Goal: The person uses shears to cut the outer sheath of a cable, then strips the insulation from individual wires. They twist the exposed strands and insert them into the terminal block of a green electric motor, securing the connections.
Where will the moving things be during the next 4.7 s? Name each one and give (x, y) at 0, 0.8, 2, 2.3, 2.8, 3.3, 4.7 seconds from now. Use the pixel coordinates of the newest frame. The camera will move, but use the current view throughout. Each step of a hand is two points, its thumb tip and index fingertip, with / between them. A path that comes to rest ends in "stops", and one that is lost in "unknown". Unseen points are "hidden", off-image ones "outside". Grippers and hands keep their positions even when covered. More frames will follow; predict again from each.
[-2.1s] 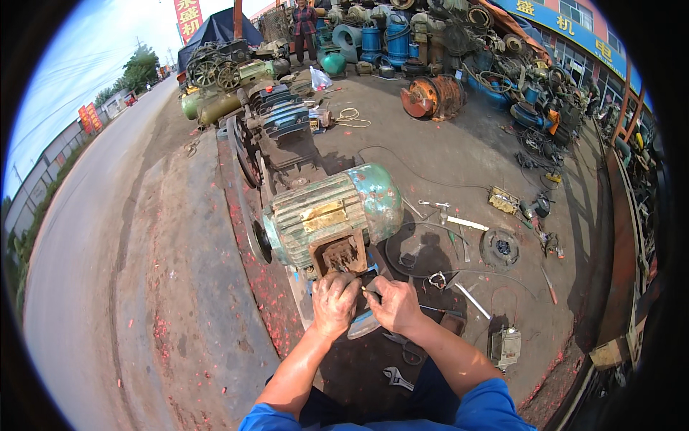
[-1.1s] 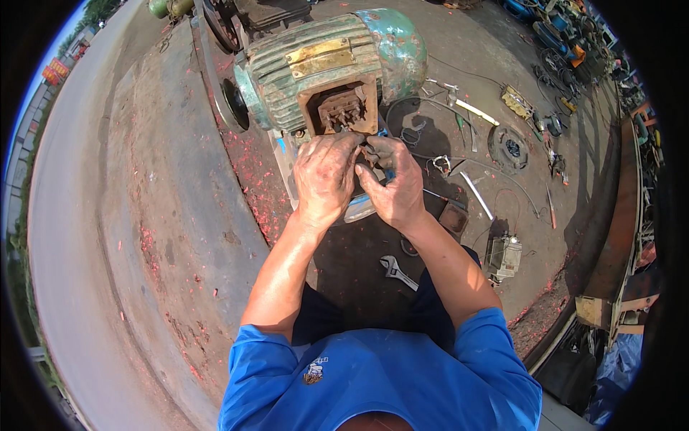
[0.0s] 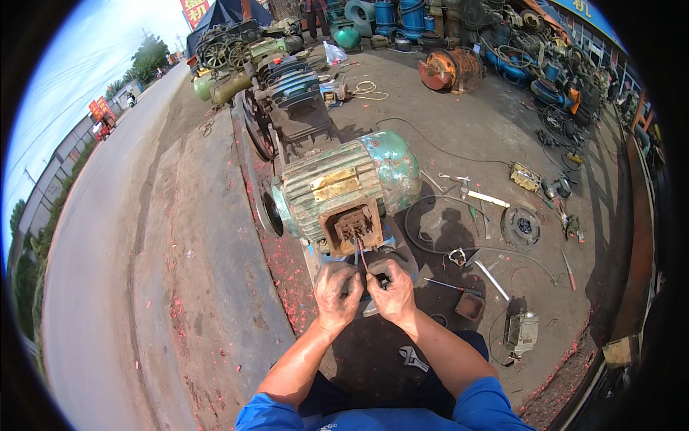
left hand: (355, 277)/(353, 271) (367, 290)/(369, 281) (362, 263)/(372, 271) (364, 272)/(361, 282) (367, 278)/(361, 280) (367, 284)/(365, 278) (368, 266)/(373, 251)
right hand: (369, 278)/(373, 273) (359, 261)/(357, 262) (378, 254)/(373, 256) (365, 235)/(357, 244) (352, 247)/(357, 255) (362, 257)/(362, 256) (379, 275)/(376, 275)

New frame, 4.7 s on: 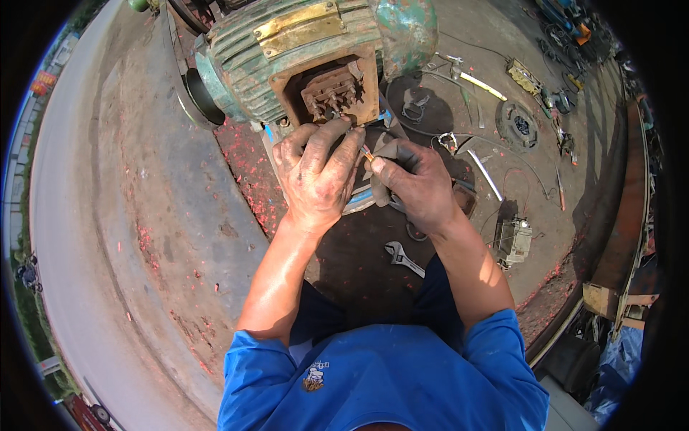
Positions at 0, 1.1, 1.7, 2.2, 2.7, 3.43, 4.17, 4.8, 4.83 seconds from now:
large metal shears: (412, 227) (403, 214) (429, 224) (440, 213) (383, 185) (442, 197) hidden hidden hidden
short cable with red and blue wires: (361, 144) (312, 129) (324, 132) (329, 138) (332, 137) (325, 121) stops
small copper wire snippet: hidden hidden hidden hidden hidden (352, 186) (395, 249) (401, 227) (402, 227)
left hand: (354, 152)/(363, 130) (278, 162)/(281, 159) (311, 166)/(303, 160) (322, 167)/(327, 168) (324, 171)/(325, 175) (344, 192)/(349, 191) (396, 256)/(393, 254) (390, 230)/(393, 230) (390, 230)/(393, 229)
right hand: (372, 167)/(367, 166) (417, 233)/(417, 221) (436, 235)/(440, 221) (430, 235)/(432, 202) (373, 217)/(387, 193) (448, 216)/(453, 200) (416, 261)/(417, 251) (404, 218)/(401, 234) (406, 218)/(402, 234)

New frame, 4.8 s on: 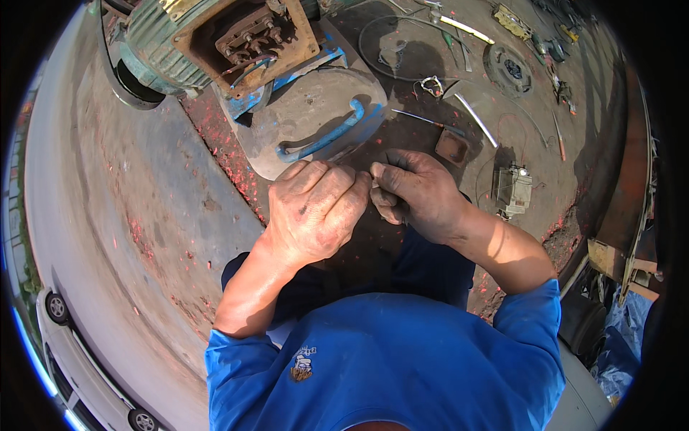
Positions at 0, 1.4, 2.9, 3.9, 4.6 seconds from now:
short cable with red and blue wires: (251, 68) (251, 68) (272, 65) (300, 60) hidden
left hand: (357, 182)/(359, 181) (367, 175)/(370, 165) (289, 100)/(283, 84) (284, 87)/(286, 64) (258, 51)/(253, 41)
right hand: (374, 167)/(374, 186) (364, 164)/(353, 177) (387, 118)/(389, 91) (327, 76)/(329, 63) (411, 203)/(411, 197)

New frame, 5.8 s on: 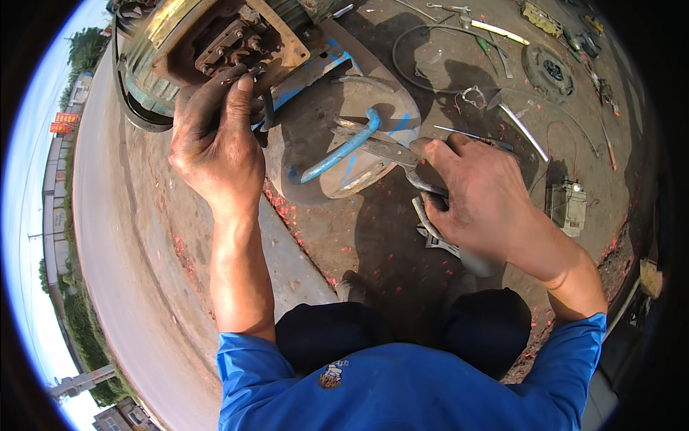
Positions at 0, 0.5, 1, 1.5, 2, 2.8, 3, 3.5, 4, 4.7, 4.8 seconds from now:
large metal shears: (405, 157) (374, 139) (342, 132) (341, 128) (386, 112) (376, 108) (376, 111) (463, 123) (384, 132) (382, 124) (375, 121)
short cable with red and blue wires: (256, 73) (252, 74) (251, 75) (267, 83) (308, 63) (312, 64) (315, 63) (280, 76) (299, 85) (291, 55) (292, 55)
left hand: (242, 85)/(235, 75) (237, 78)/(231, 72) (237, 80)/(232, 75) (273, 92)/(265, 80) (304, 77)/(291, 71) (313, 92)/(296, 73) (332, 101)/(300, 69) (308, 100)/(275, 61) (290, 102)/(281, 83) (293, 87)/(285, 61) (295, 87)/(286, 62)
right hand: (438, 197)/(435, 161) (404, 178)/(409, 143) (369, 167)/(382, 141) (374, 161)/(375, 121) (411, 144)/(405, 99) (397, 140)/(390, 104) (390, 145)/(391, 112) (453, 134)/(454, 113) (412, 155)/(404, 110) (394, 151)/(391, 116) (395, 142)/(390, 107)

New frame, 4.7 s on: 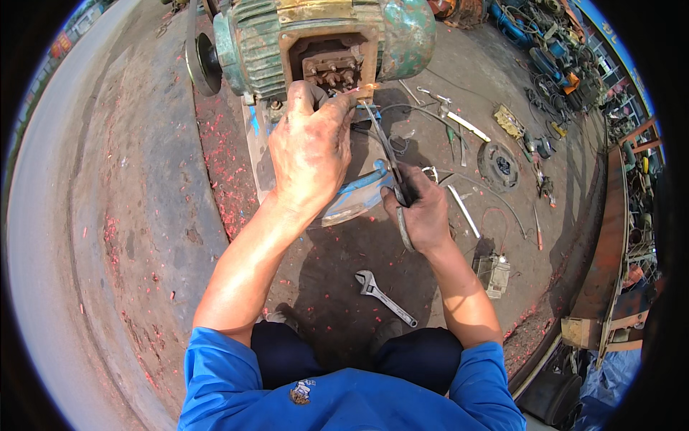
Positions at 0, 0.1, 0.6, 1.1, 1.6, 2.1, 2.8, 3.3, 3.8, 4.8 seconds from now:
large metal shears: (395, 172) (392, 169) (386, 163) (384, 167) (436, 195) (393, 160) (389, 145) (393, 158) (399, 160) (400, 282)
short cable with red and blue wires: (353, 93) (354, 94) (352, 97) (342, 98) (333, 85) (334, 95) (335, 98) (371, 94) (374, 96) (318, 85)
left hand: (345, 118)/(351, 95) (347, 118)/(351, 97) (350, 120)/(349, 101) (347, 123)/(347, 103) (317, 117)/(324, 90) (311, 126)/(302, 120) (326, 119)/(319, 109) (359, 108)/(357, 98) (361, 112)/(360, 102) (305, 100)/(298, 95)
right hand: (385, 197)/(391, 169) (387, 191)/(395, 163) (384, 194)/(391, 163) (375, 191)/(383, 167) (419, 206)/(429, 184) (400, 181)/(402, 142) (402, 170)/(405, 136) (396, 179)/(402, 152) (407, 184)/(410, 154) (407, 291)/(410, 286)

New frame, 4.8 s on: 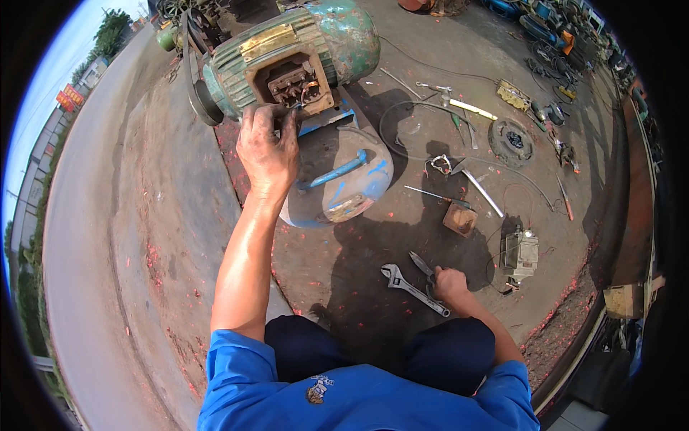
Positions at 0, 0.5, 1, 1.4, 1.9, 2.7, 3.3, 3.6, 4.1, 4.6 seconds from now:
large metal shears: (428, 273) (420, 258) (420, 258) (420, 258) (420, 258) (429, 281) (463, 217) (395, 172) (387, 165) (459, 153)
short cable with red and blue wires: (301, 98) (307, 100) (326, 117) (329, 119) (347, 127) (288, 98) (336, 118) (343, 115) (350, 118) (351, 115)
left hand: (291, 112)/(284, 109) (290, 120)/(286, 113) (310, 142)/(309, 117) (332, 139)/(336, 117) (335, 128)/(339, 121) (300, 106)/(295, 102) (330, 117)/(328, 110) (333, 119)/(335, 113) (340, 121)/(337, 119) (338, 123)/(337, 116)
right hand: (438, 281)/(441, 277) (370, 146)/(373, 121) (340, 131)/(337, 119) (347, 133)/(345, 122) (351, 123)/(355, 110) (441, 291)/(445, 284) (454, 240)/(462, 221) (387, 191)/(399, 172) (383, 183)/(389, 160) (452, 170)/(459, 154)

